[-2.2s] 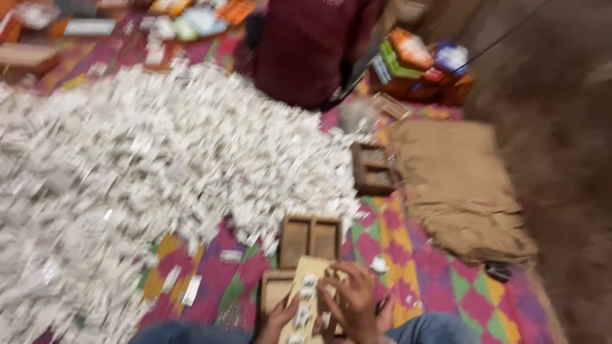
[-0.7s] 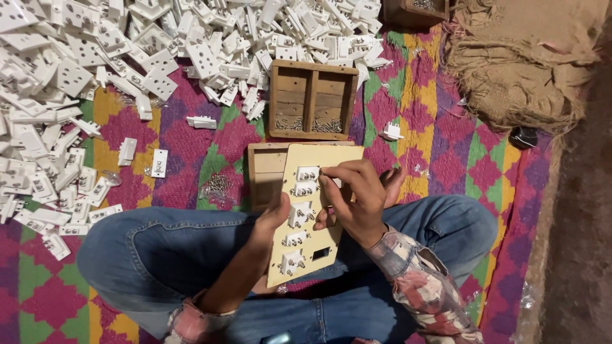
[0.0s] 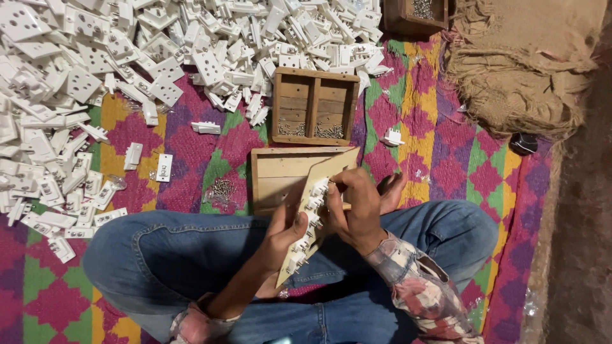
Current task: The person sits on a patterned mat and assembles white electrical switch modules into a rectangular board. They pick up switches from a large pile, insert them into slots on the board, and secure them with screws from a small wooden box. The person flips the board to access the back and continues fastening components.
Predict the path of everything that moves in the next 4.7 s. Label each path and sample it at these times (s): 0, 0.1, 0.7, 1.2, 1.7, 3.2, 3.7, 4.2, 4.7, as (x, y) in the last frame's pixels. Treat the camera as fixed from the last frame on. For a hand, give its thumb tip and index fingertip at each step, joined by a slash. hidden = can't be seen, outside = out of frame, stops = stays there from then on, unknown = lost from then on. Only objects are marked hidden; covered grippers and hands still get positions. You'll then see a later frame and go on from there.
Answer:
cream and blue switchboard panel with white switches: (314, 216) (315, 215) (335, 198) (324, 194) (325, 197) (303, 174) (304, 194) (308, 198) (311, 205)
left hand: (306, 214)/(313, 180) (312, 216)/(318, 179) (337, 204)/(335, 164) (322, 178)/(332, 147) (318, 176)/(334, 155) (274, 150)/(306, 144) (262, 169)/(308, 164) (261, 173)/(314, 168) (274, 180)/(320, 182)
right hand: (330, 185)/(338, 177) (333, 185)/(341, 177) (362, 164)/(359, 169) (346, 152)/(349, 151) (348, 146)/(352, 159) unknown

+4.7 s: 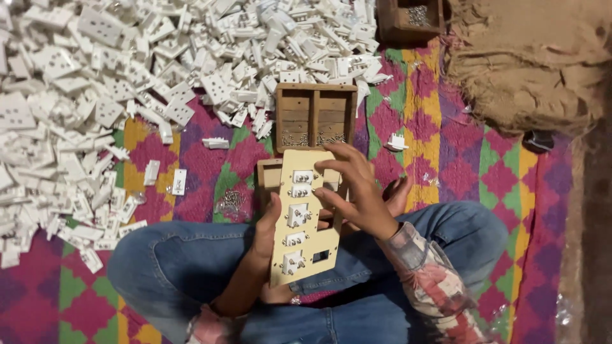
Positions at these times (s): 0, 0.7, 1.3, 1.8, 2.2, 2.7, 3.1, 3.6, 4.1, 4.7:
cream and blue switchboard panel with white switches: (309, 216) (308, 222) (309, 222) (257, 194) (272, 200) (308, 214) (311, 210) (312, 212) (309, 206) (311, 201)
left hand: (272, 194)/(317, 194) (270, 188)/(316, 191) (276, 192)/(316, 192) (219, 182)/(255, 176) (233, 186)/(263, 175) (270, 186)/(308, 185) (283, 191)/(316, 197) (284, 191)/(317, 196) (301, 206)/(308, 180) (342, 254)/(332, 211)
right hand: (318, 193)/(320, 166) (314, 196)/(316, 179) (317, 189)/(324, 179) (425, 243)/(447, 235) (503, 289)/(508, 288) (317, 184)/(320, 172) (322, 179)/(323, 169) (322, 178)/(328, 171) (325, 182)/(328, 178) (350, 205)/(332, 200)

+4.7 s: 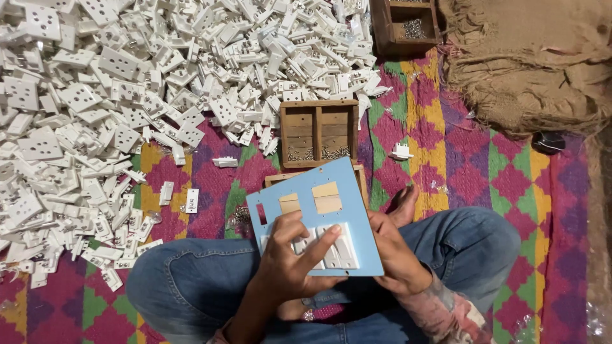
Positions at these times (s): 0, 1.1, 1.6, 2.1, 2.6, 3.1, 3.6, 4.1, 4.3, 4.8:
cream and blue switchboard panel with white switches: (316, 222) (289, 204) (258, 209) (268, 212) (289, 216) (304, 226) (317, 213) (318, 215) (318, 215) (316, 224)
left hand: (350, 275)/(336, 231) (324, 231)/(312, 198) (244, 221)/(254, 188) (224, 213)/(271, 190) (282, 219)/(285, 184) (310, 240)/(306, 199) (324, 250)/(310, 205) (328, 253)/(313, 201) (328, 252)/(312, 202) (317, 241)/(313, 198)
right hand: (356, 224)/(338, 219) (349, 191)/(332, 186) (345, 191)/(333, 192) (338, 193)/(332, 193) (331, 198)/(326, 196) (325, 209)/(320, 193) (328, 209)/(326, 202) (329, 209)/(328, 200) (329, 209)/(330, 200) (331, 206)/(335, 196)

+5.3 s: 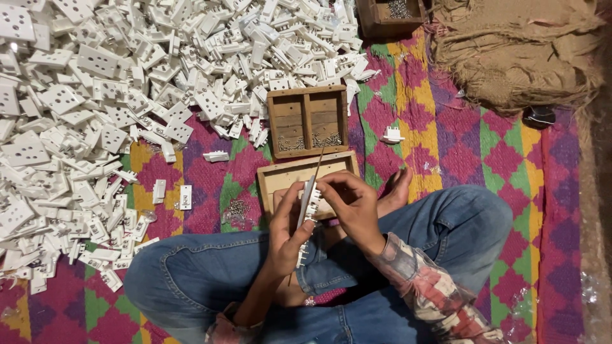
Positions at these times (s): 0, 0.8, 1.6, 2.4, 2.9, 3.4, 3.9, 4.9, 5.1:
cream and blue switchboard panel with white switches: (307, 209) (306, 211) (306, 212) (308, 212) (307, 213) (309, 214) (310, 215) (297, 215) (243, 197)
left hand: (312, 222)/(303, 182) (309, 221)/(297, 180) (309, 227)/(297, 184) (310, 227)/(298, 184) (310, 227)/(297, 185) (312, 228)/(299, 186) (313, 228)/(303, 185) (294, 219)/(287, 181) (229, 200)/(231, 175)
right hand: (321, 188)/(320, 183) (324, 188)/(325, 176) (322, 191)/(319, 185) (320, 191)/(320, 185) (319, 192)/(320, 183) (322, 192)/(321, 183) (328, 199)/(327, 190) (332, 182)/(339, 171) (316, 153)/(318, 143)

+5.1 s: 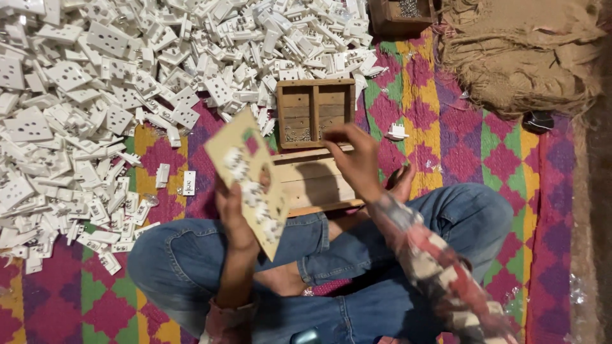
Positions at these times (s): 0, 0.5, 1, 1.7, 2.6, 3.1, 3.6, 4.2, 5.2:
cream and blue switchboard panel with white switches: (251, 182) (239, 179) (246, 181) (259, 182) (267, 184) (272, 183) (272, 184) (276, 184) (316, 202)
left hand: (238, 182)/(239, 159) (229, 177)/(230, 154) (238, 179)/(237, 151) (229, 183)/(259, 163) (234, 178)/(271, 159) (242, 176)/(272, 158) (242, 175)/(271, 157) (243, 172)/(274, 159) (294, 183)/(318, 181)
right hand: (323, 143)/(327, 133) (310, 134)/(309, 124) (318, 134)/(317, 135) (313, 139)/(309, 131) (311, 126)/(311, 122) (313, 132)/(312, 130) (313, 132)/(312, 123) (315, 121)/(328, 109) (326, 172)/(322, 164)

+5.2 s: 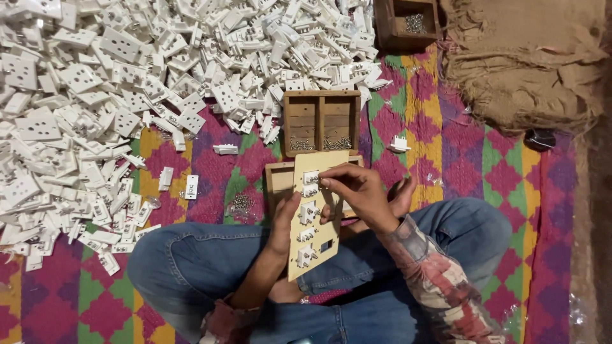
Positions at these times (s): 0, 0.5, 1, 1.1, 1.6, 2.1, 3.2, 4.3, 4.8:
cream and blue switchboard panel with white switches: (317, 212) (316, 213) (317, 215) (317, 214) (316, 214) (315, 213) (319, 216) (305, 210) (307, 212)
left hand: (295, 192)/(319, 191) (297, 193)/(318, 186) (295, 195)/(318, 189) (295, 195)/(316, 190) (290, 194)/(317, 191) (293, 192)/(315, 188) (302, 196)/(322, 189) (264, 186)/(307, 184) (266, 187)/(311, 188)
right hand: (328, 183)/(323, 175) (327, 180)/(325, 171) (324, 181)/(328, 173) (325, 181)/(329, 175) (321, 182)/(329, 173) (329, 185)/(326, 173) (325, 178)/(332, 176) (308, 205)/(309, 172) (309, 203)/(311, 188)

